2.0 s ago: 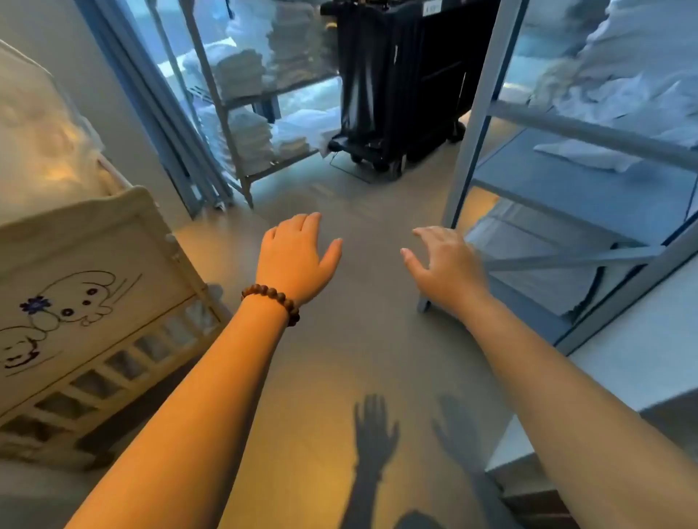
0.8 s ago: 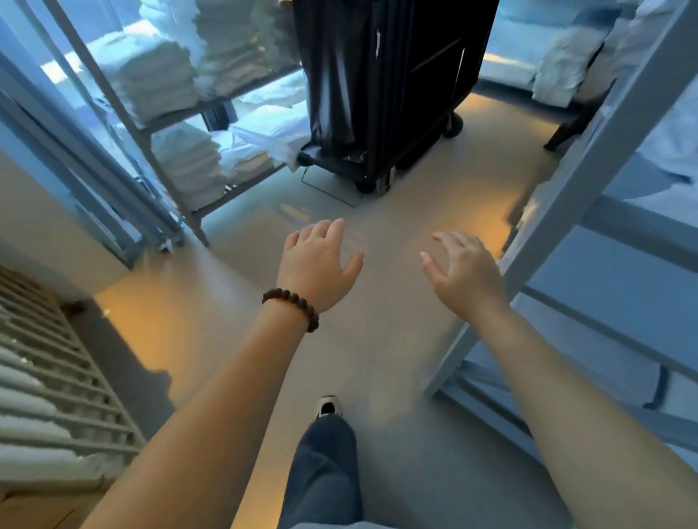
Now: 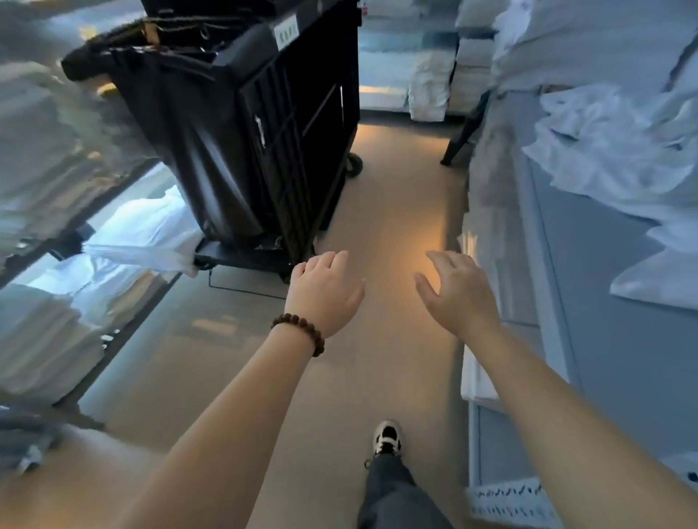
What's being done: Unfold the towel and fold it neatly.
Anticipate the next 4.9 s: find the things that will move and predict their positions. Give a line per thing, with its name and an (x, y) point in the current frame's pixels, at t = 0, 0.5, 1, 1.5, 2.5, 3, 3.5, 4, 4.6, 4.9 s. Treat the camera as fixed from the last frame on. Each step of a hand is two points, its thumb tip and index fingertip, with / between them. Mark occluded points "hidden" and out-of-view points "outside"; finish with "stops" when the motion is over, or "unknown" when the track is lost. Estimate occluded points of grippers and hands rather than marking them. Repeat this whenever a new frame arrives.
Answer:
white hand towel: (633, 180) (633, 180) (633, 180) (633, 180) (633, 180) (633, 180) (617, 186) (618, 184) (613, 167) (602, 159)
left hand: (360, 278)/(344, 252) (423, 151)/(414, 137) (474, 108)/(473, 99) (528, 93)/(540, 84) (584, 122)/(606, 118) (584, 133)/(609, 126) (583, 150)/(579, 157) (580, 153)/(576, 158) (626, 110)/(621, 114) (611, 112)/(630, 102)
right hand: (420, 273)/(431, 258) (458, 157)/(469, 155) (498, 126)/(513, 124) (536, 115)/(555, 116) (594, 136)/(617, 143) (591, 149)/(621, 153) (591, 178)/(591, 184) (569, 177)/(593, 180) (603, 135)/(635, 136) (645, 111)/(654, 108)

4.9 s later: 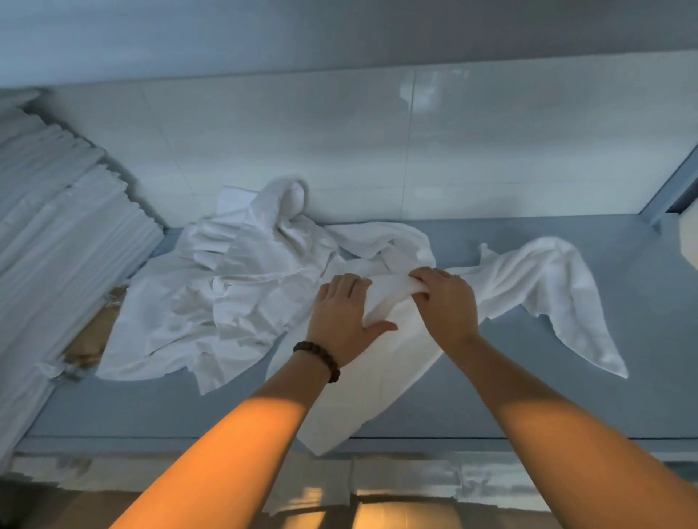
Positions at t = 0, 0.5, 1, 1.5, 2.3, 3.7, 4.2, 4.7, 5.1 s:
white hand towel: (376, 333) (420, 314) (514, 344) (533, 385) (537, 368) (566, 345) (585, 345) (615, 345) (608, 319)
left hand: (389, 322)/(363, 293) (388, 313)/(393, 308) (524, 336)/(523, 333) (649, 356)/(636, 355) (577, 349)/(569, 346) (647, 292)/(644, 297) (550, 350)/(550, 315) (569, 329)/(550, 329) (502, 276)/(480, 274)
right hand: (420, 288)/(414, 277) (535, 279)/(525, 270) outside (637, 369)/(625, 349) (664, 342)/(651, 330) (659, 304)/(631, 289) outside outside outside

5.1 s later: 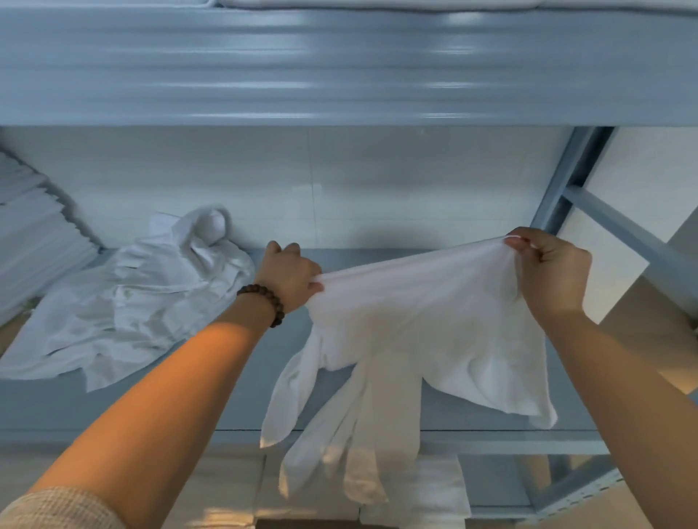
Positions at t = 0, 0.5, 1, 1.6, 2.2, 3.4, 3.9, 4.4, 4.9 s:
white hand towel: (425, 322) (409, 323) (418, 346) (438, 382) (392, 369) (268, 359) (200, 339) (96, 391) outside
left hand: (322, 280)/(311, 280) (256, 303)/(257, 300) (335, 278)/(325, 300) (437, 311)/(445, 321) (365, 321)/(377, 308) (137, 243)/(156, 240) outside/(31, 205) outside outside
right hand: (517, 242)/(506, 238) (524, 247)/(521, 243) (518, 270)/(525, 283) (452, 325)/(440, 325) (413, 342)/(409, 326) (358, 335)/(368, 334) (334, 286)/(325, 276) (253, 237)/(260, 235) (191, 272)/(199, 266)

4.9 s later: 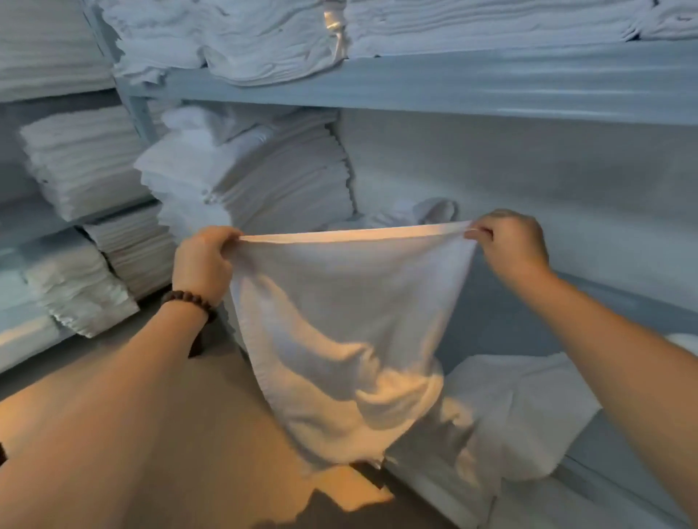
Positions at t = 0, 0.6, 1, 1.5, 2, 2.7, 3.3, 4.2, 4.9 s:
white hand towel: (344, 333) (311, 315) (323, 351) (369, 386) (335, 328) (335, 300) (336, 308) (339, 303) (353, 320)
left hand: (212, 255)/(232, 233) (201, 244)/(222, 231) (243, 255)/(252, 247) (375, 273)/(354, 274) (353, 207)/(346, 213) (300, 168)/(300, 178) (271, 194)/(270, 200) (232, 204)/(234, 210) (354, 256)/(360, 253)
right hand: (471, 230)/(474, 229) (437, 255)/(446, 255) (385, 241)/(390, 220) (357, 258)/(363, 247) (369, 322)/(368, 309) (409, 368)/(419, 369) (457, 353)/(463, 353) (501, 291)/(503, 283) (375, 262)/(378, 253)

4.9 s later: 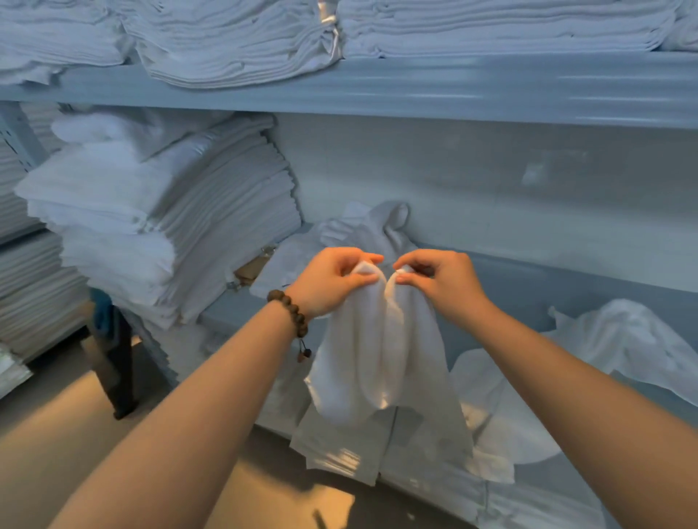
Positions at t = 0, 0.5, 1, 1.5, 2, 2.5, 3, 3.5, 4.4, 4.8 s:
white hand towel: (382, 349) (396, 383) (393, 357) (399, 339) (403, 321) (414, 332) (446, 335) (442, 349) (432, 342) (444, 350)
crumpled white towel with tag: (567, 354) (567, 354) (567, 354) (567, 354) (567, 354) (567, 354) (567, 354) (567, 354) (567, 354) outside
left hand: (371, 277)/(374, 273) (404, 300)/(406, 302) (401, 292)/(404, 291) (326, 246)/(329, 248) (266, 234)/(267, 243) (283, 213)/(276, 232) (357, 240)/(349, 242) (379, 270)/(379, 272) (546, 387)/(529, 365) (567, 423)/(536, 383)
right hand: (394, 280)/(395, 270) (416, 282)/(420, 285) (429, 281)/(420, 263) (493, 248)/(495, 254) (586, 281)/(575, 278) (616, 256)/(614, 265) (573, 285)/(574, 289) (545, 306)/(544, 305) (583, 391)/(579, 388) (568, 409)/(560, 411)

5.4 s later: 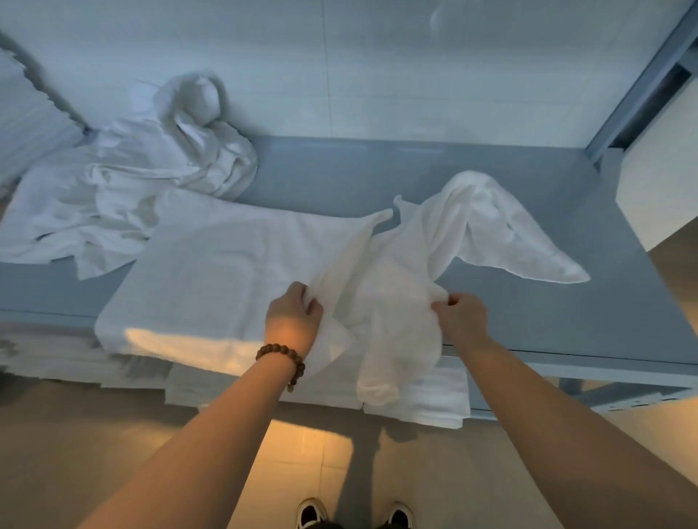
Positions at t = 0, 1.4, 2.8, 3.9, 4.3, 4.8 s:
white hand towel: (240, 284) (329, 292) (314, 276) (307, 258) (312, 262) (329, 266)
crumpled white towel with tag: (425, 262) (519, 275) (542, 281) stops
left hand: (311, 299)/(306, 306) (418, 298)/(399, 280) (321, 298)/(304, 271) (295, 269)/(290, 245) (313, 302)/(291, 256) (298, 286)/(309, 237)
right hand: (437, 307)/(438, 314) (501, 300)/(501, 272) (342, 314)/(347, 287) (304, 299)/(323, 283) (339, 280)/(346, 251) (326, 298)/(351, 273)

